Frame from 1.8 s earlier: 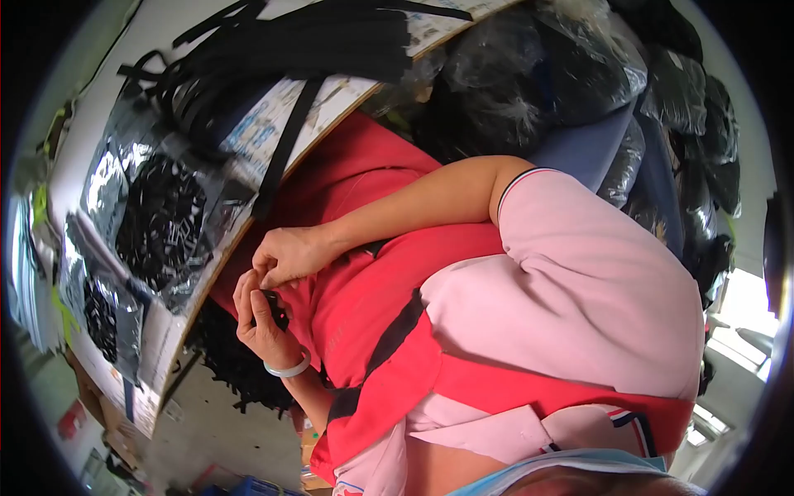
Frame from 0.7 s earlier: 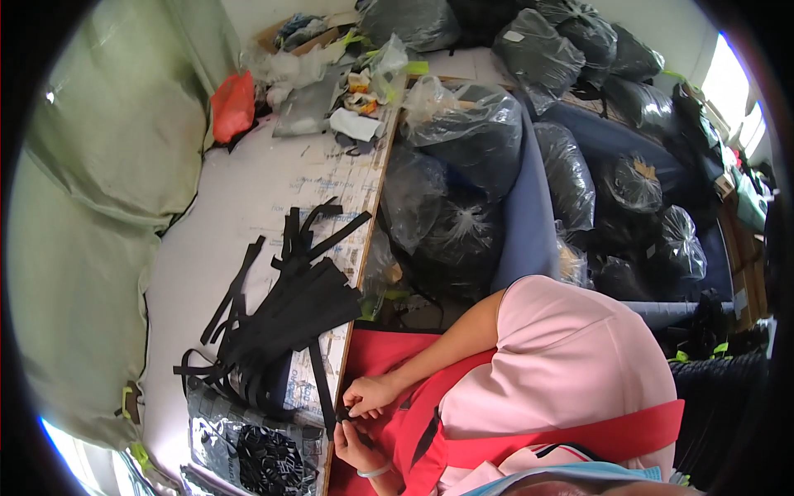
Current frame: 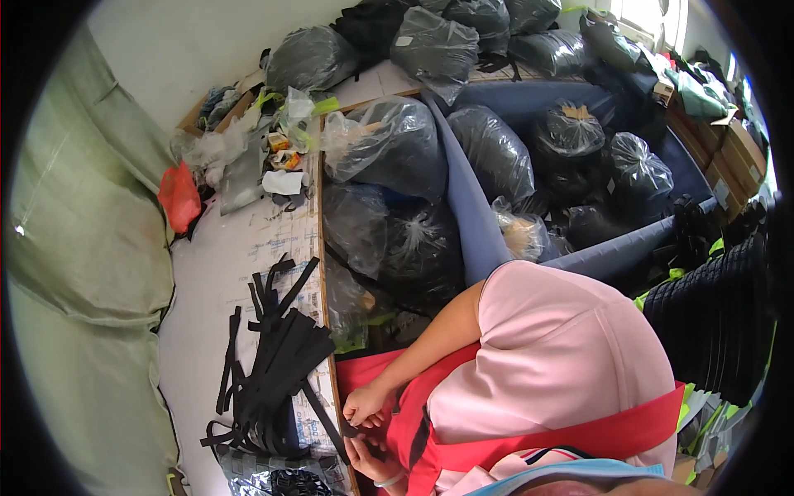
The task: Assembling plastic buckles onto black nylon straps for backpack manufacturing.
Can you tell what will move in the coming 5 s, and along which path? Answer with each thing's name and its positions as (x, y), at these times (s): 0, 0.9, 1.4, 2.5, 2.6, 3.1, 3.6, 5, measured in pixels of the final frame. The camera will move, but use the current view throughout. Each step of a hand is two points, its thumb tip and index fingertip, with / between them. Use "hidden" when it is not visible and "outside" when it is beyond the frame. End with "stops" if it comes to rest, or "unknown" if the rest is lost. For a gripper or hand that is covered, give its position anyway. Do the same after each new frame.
black nylon strap: (320, 414) (320, 414) (320, 414) (320, 403) (320, 402) (389, 466) (386, 434) (374, 444)
black plastic buckle: (351, 430) (369, 436) (376, 444) (377, 460) (379, 466) (367, 463) (354, 460) (353, 454)
handful of black plastic buckles: (375, 450) (386, 454) (394, 459) (396, 470) (399, 474) (386, 475) (372, 476) (368, 467)
left hand: (353, 439)/(355, 430) (366, 443)/(364, 435) (373, 451)/(382, 443) (379, 466)/(385, 459) (382, 470)/(385, 462) (369, 481)/(365, 476) (365, 462)/(360, 460) (361, 457)/(353, 457)
right hand: (351, 425)/(360, 426) (365, 431)/(375, 433) (375, 436)/(371, 441) (352, 437)/(339, 439) (348, 439)/(336, 440) (365, 475)/(365, 474) (362, 450)/(373, 448) (340, 447)/(348, 449)

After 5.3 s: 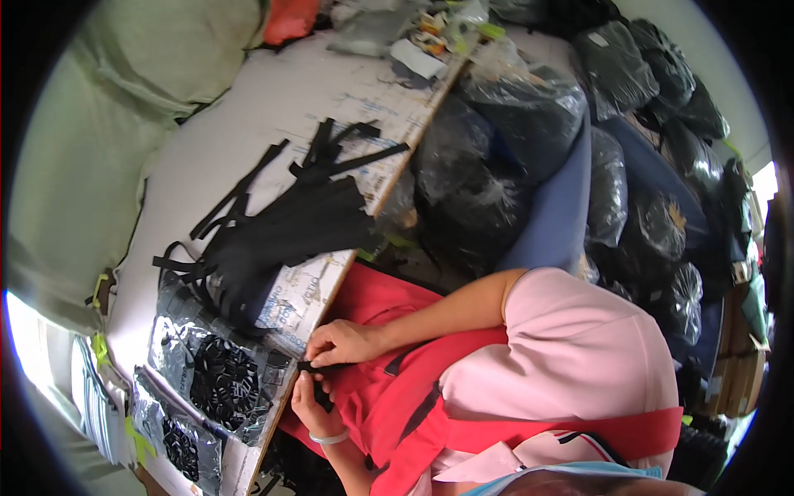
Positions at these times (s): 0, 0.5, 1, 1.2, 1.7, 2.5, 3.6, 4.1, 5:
black nylon strap: (325, 370) (321, 390) (322, 364) (324, 363) (327, 370) hidden hidden hidden hidden
black plastic buckle: (304, 366) (307, 386) (302, 357) (303, 360) (308, 368) hidden hidden hidden hidden
handful of black plastic buckles: (323, 397) (314, 394) (306, 391) (303, 390) (309, 398) hidden (336, 423) (343, 372) hidden
left hand: (301, 375)/(312, 374) (305, 379)/(310, 371) (303, 365)/(300, 360) (306, 368)/(301, 363) (315, 376)/(306, 370) outside (311, 405)/(336, 408) (338, 351)/(348, 353) (357, 347)/(366, 344)
right hand: (319, 366)/(315, 361) (315, 380)/(312, 377) (328, 361)/(336, 360) (328, 364)/(339, 361) (312, 363)/(326, 363) (314, 406)/(320, 405) (323, 400)/(317, 395) (348, 353)/(346, 348) (355, 344)/(349, 340)

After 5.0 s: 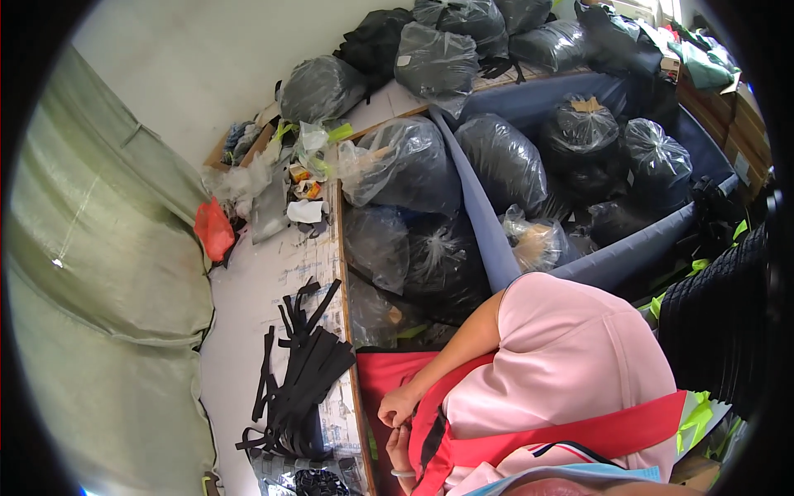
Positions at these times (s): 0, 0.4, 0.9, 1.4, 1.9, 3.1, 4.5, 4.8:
black nylon strap: hidden hidden hidden hidden (283, 374) hidden (374, 377) (398, 414)
black plastic buckle: hidden hidden hidden (392, 421) (380, 417) (400, 436) (366, 436) (341, 437)
left hand: (402, 428)/(408, 422) (405, 430)/(411, 425) (399, 430)/(404, 428) (394, 422)/(397, 419) (382, 419)/(385, 419) (408, 437)/(414, 435) (366, 440)/(374, 435) (343, 441)/(349, 434)
right hand: (397, 426)/(393, 426) (401, 428)/(398, 428) (341, 406)/(329, 402) (320, 378)/(319, 375) (311, 373)/(309, 369) (386, 436)/(384, 436) (306, 387)/(303, 384) (378, 420)/(381, 419)

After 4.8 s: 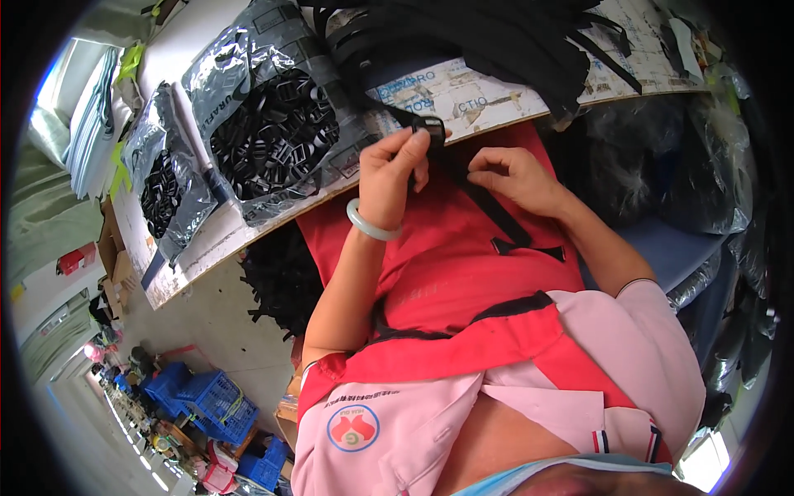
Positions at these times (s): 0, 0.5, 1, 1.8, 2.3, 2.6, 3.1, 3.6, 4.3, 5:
black nylon strap: (494, 211) (464, 219) (439, 215) (435, 218) (436, 211) (423, 221) hidden hidden hidden hidden
black nylon strap: hidden hidden hidden hidden hidden hidden hidden hidden (389, 92) (396, 112)
black plastic buckle: (428, 129) (400, 150) (389, 154) (394, 177) (398, 174) (389, 202) hidden hidden hidden hidden
black plastic buckle: hidden hidden hidden hidden hidden hidden hidden (371, 219) (382, 215) (374, 197)
handful of black plastic buckles: hidden hidden hidden (383, 210) (342, 267) (325, 292) (304, 324) (356, 261) (372, 251) (348, 222)
left hand: (424, 137)/(440, 141) (396, 160)/(408, 163) (394, 169)/(386, 154) (382, 177)/(394, 171) (387, 184)/(388, 173) (380, 216)/(384, 205) (289, 305)/(281, 292) (338, 224)/(365, 213) (375, 218)/(388, 213) (376, 204)/(377, 191)
right hand: (475, 179)/(475, 179) (440, 154)/(438, 162) (421, 157)/(416, 169) (405, 179)/(404, 174) (408, 178)/(421, 189) (396, 184)/(402, 194) (379, 207)/(384, 208) (383, 213)/(384, 212) (404, 101)/(404, 90) (419, 108)/(416, 102)

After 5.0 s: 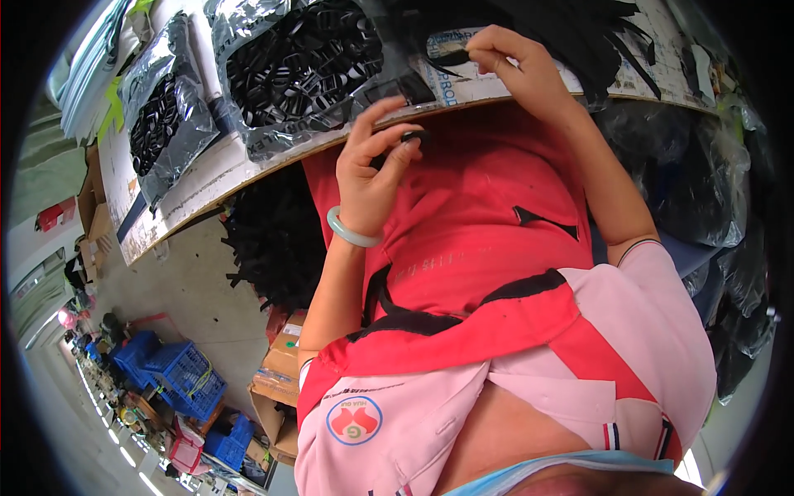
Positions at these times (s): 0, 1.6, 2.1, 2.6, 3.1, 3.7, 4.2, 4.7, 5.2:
black nylon strap: (449, 58) (436, 174) (426, 152) (438, 187) (423, 167) (427, 166) (419, 167) (388, 189) hidden
black plastic buckle: (413, 136) (421, 144) (417, 148) (417, 148) (417, 150) (410, 148) (406, 153) hidden hidden
left hand: (414, 144)/(418, 130) (419, 161)/(415, 146) unknown
right hand: (474, 59)/(471, 53) (437, 140)/(434, 150) (437, 138)/(431, 133) (426, 148)/(436, 161) (425, 141)/(422, 142) (426, 161)/(443, 169) (426, 147)/(437, 161) (405, 138)/(410, 147) (451, 78)/(456, 67)

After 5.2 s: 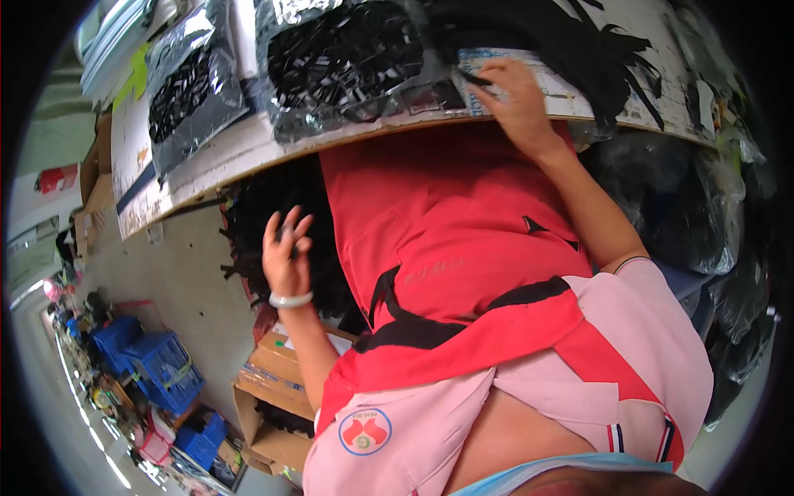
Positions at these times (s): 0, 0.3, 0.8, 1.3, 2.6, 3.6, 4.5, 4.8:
black nylon strap: (471, 78) (466, 91) (456, 113) (435, 154) (436, 176) (332, 216) hidden hidden
black plastic buckle: hidden (357, 169) (390, 163) (398, 159) (412, 155) (283, 241) hidden hidden
handful of black plastic buckles: hidden (367, 196) (383, 195) (390, 195) (402, 198) hidden hidden hidden
left hand: (288, 228)/(281, 214) (362, 165)/(366, 151) (382, 160)/(394, 155) (381, 156)/(398, 154) (400, 157)/(414, 160) (271, 250)/(273, 235) (411, 180)/(412, 167) (407, 173)/(411, 162)
right hand: (476, 90)/(481, 81) (495, 82)/(483, 68) (474, 95)/(467, 86) (447, 144)/(440, 144) (427, 156)/(419, 142) (427, 138)/(426, 148) (426, 190)/(431, 197) (522, 52)/(530, 43)

